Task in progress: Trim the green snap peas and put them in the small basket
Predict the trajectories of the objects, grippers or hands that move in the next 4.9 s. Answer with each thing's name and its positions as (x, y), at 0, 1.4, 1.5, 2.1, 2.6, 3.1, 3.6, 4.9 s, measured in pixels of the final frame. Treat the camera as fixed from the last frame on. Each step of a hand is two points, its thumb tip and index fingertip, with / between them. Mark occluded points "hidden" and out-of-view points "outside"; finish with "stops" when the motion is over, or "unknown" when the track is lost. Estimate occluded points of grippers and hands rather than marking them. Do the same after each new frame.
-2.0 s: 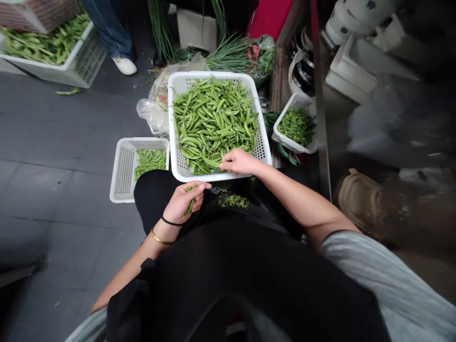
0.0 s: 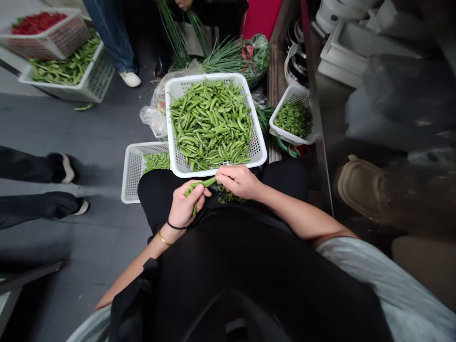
bunch of green snap peas: (194, 205) (189, 194) (194, 194) (193, 202) (188, 195) (184, 197) (192, 194) (198, 199)
green snap pea: hidden hidden hidden (209, 195) (200, 183) (202, 186) (208, 192) hidden
left hand: (202, 187)/(205, 185) (201, 181)/(204, 183) (205, 178)/(209, 181) (208, 191)/(212, 191) (199, 181)/(199, 181) (202, 189)/(200, 185) (208, 199)/(208, 188) (211, 186)/(212, 186)
right hand: (215, 181)/(218, 188) (214, 159)/(215, 162) (215, 174)/(216, 175) (216, 181)/(216, 180) (225, 175)/(230, 180) (211, 186)/(216, 192) (213, 192)/(221, 199) (218, 198)/(219, 194)

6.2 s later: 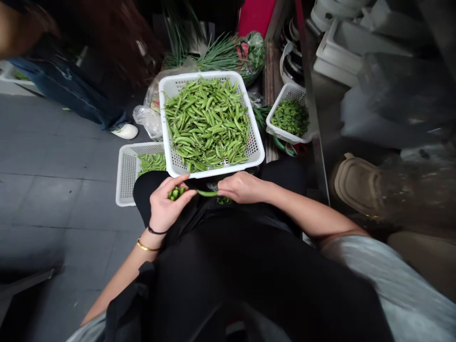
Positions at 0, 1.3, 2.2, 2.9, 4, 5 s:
bunch of green snap peas: (175, 193) (195, 194) (193, 194) hidden hidden hidden
green snap pea: hidden hidden hidden hidden (216, 202) (219, 193)
left hand: (202, 194)/(199, 182) (206, 179)/(206, 182) (213, 193)/(210, 193) (141, 161)/(139, 154) (220, 187)/(224, 195) (217, 197)/(214, 195)
right hand: (217, 193)/(224, 196) (212, 190)/(213, 188) (215, 188)/(219, 189) (216, 158)/(217, 159) (220, 184)/(222, 185) (221, 190)/(227, 197)

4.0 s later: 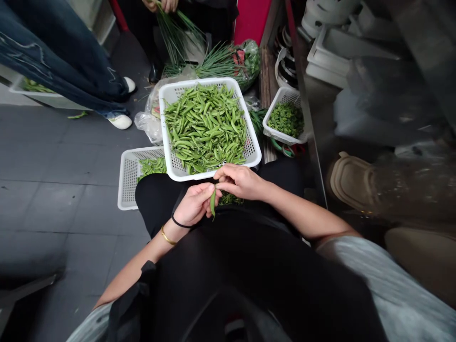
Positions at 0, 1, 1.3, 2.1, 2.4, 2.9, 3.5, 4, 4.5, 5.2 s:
green snap pea: (213, 201) (217, 193) (215, 185) (191, 180) (200, 191) (202, 199) (187, 188) hidden hidden hidden
green snap pea: hidden hidden hidden hidden hidden (212, 193) (205, 186) (213, 196) (208, 189) hidden
left hand: (217, 187)/(221, 195) (214, 196)/(212, 195) (217, 186)/(219, 194) (198, 182)/(197, 184) (207, 176)/(215, 183) (213, 190)/(219, 191) (204, 188)/(204, 185) (214, 192)/(217, 197) (207, 181)/(211, 185) (207, 184)/(203, 191)
right hand: (217, 184)/(219, 185) (218, 190)/(225, 196) (214, 181)/(218, 190) (236, 145)/(241, 146) (228, 166)/(225, 166) (218, 179)/(220, 182) (224, 184)/(225, 182) (215, 182)/(218, 191) (215, 181)/(221, 189) (240, 147)/(242, 147)

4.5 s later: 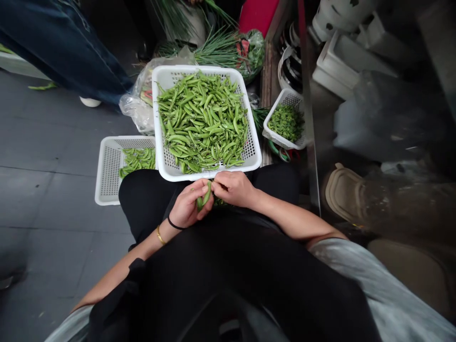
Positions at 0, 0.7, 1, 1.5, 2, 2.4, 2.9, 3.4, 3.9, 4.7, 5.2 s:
green snap pea: hidden hidden hidden hidden (205, 209) (191, 199) (171, 187) hidden hidden hidden hidden
green snap pea: hidden hidden hidden hidden hidden hidden hidden hidden (207, 191) (204, 221) (199, 192)
bunch of green snap peas: hidden hidden hidden (196, 191) (191, 198) (197, 203) (168, 190) (180, 191) (184, 188) (195, 204) (180, 198)
left hand: (207, 187)/(210, 191) (206, 190)/(201, 197) (211, 192)/(208, 198) (209, 181)/(215, 182) (211, 202)/(211, 207) (216, 208)/(215, 212) (177, 174)/(183, 177) (199, 184)/(201, 184) (206, 183)/(198, 191) (214, 210)/(215, 218) (199, 191)/(202, 189)
right hand: (215, 186)/(221, 194) (241, 148)/(241, 148) (241, 149)/(241, 148) (223, 166)/(226, 170) (232, 188)/(232, 194) (219, 204)/(220, 205) (241, 208)/(238, 200) (215, 157)/(215, 157) (214, 191)/(215, 191) (231, 198)/(227, 192) (228, 190)/(228, 195)

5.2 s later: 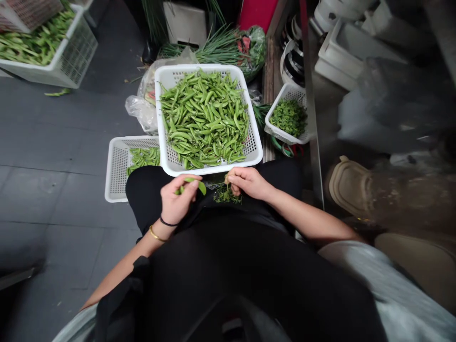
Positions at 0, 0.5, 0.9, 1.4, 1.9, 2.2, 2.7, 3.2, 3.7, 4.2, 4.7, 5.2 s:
bunch of green snap peas: (180, 190) (190, 188) (199, 182) (198, 199) (201, 199) (186, 190) (205, 195) (193, 200) (190, 198) (193, 190) (189, 203) (189, 196)
green snap pea: hidden hidden (214, 188) (205, 213) (209, 194) hidden hidden hidden hidden hidden hidden hidden
green snap pea: hidden hidden hidden hidden hidden hidden hidden hidden hidden (220, 156) (209, 197) (205, 179)
left hand: (198, 183)/(202, 182) (209, 189)/(203, 192) (216, 182)/(217, 185) (214, 204)/(216, 204) (218, 200)/(216, 198) (196, 175)/(199, 179) (218, 206)/(214, 206) (203, 198)/(210, 195) (204, 192)/(212, 184) (210, 180)/(210, 178) (209, 189)/(207, 192) (205, 178)/(200, 183)
right hand: (227, 182)/(228, 188) (239, 141)/(238, 141) (223, 189)/(228, 191) (241, 181)/(238, 175) (219, 188)/(222, 200) (233, 198)/(233, 205) (234, 181)/(232, 191) (224, 162)/(230, 163) (227, 163)/(225, 158) (218, 155)/(219, 154) (220, 184)/(215, 181) (240, 174)/(242, 179)

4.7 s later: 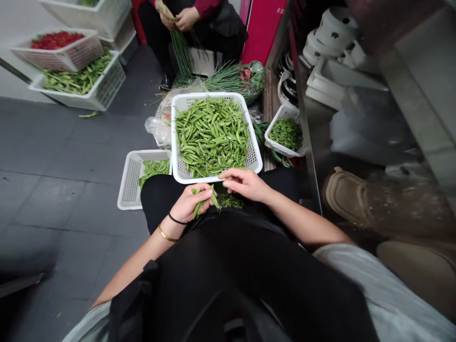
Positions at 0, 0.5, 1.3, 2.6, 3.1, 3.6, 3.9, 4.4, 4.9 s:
bunch of green snap peas: (197, 203) (197, 198) (200, 200) (202, 204) (199, 214) (196, 201) (191, 196) (197, 199) (204, 208)
green snap pea: (214, 199) (211, 183) (214, 193) hidden hidden hidden hidden hidden hidden
left hand: (214, 191)/(212, 195) (211, 182)/(207, 187) (212, 187)/(212, 193) (216, 189)/(214, 195) (219, 206)/(218, 213) (207, 192)/(208, 190) (199, 183)/(198, 189) (210, 185)/(209, 188) (220, 195)/(220, 197)
right hand: (223, 188)/(220, 185) (241, 178)/(242, 183) (231, 191)/(232, 196) (218, 198)/(220, 199) (231, 195)/(228, 190) (233, 198)/(236, 204) (233, 177)/(238, 176) (223, 169)/(225, 172) (224, 195)/(223, 192)

